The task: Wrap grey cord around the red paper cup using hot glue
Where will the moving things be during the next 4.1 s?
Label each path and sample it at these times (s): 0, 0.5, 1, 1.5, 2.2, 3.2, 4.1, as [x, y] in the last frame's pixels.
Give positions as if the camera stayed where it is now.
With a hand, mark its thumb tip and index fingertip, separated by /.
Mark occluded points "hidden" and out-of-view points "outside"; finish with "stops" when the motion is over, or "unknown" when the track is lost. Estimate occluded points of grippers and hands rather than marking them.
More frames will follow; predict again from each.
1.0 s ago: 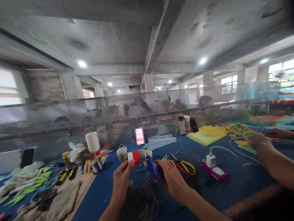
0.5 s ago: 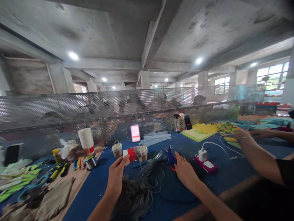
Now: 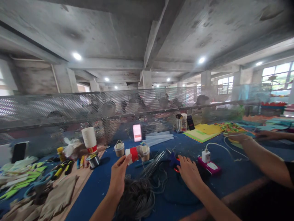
red paper cup: [134, 154] [134, 156] [137, 159] [140, 161] [142, 161] [143, 162] [139, 155]
grey cord: [144, 171] [145, 166] [146, 155] [148, 155] [150, 156] [150, 157] [148, 152]
left hand: [132, 156]/[132, 155] [132, 156]/[134, 155] [135, 157]/[137, 157] [140, 159]/[141, 161] [140, 160]/[141, 162] [140, 162]/[142, 163] [135, 158]/[137, 159]
right hand: [180, 165]/[178, 158] [147, 168]/[147, 159] [147, 152]/[146, 153] [147, 148]/[147, 150] [148, 150]/[148, 151] [148, 152]/[147, 154] [152, 146]/[147, 151]

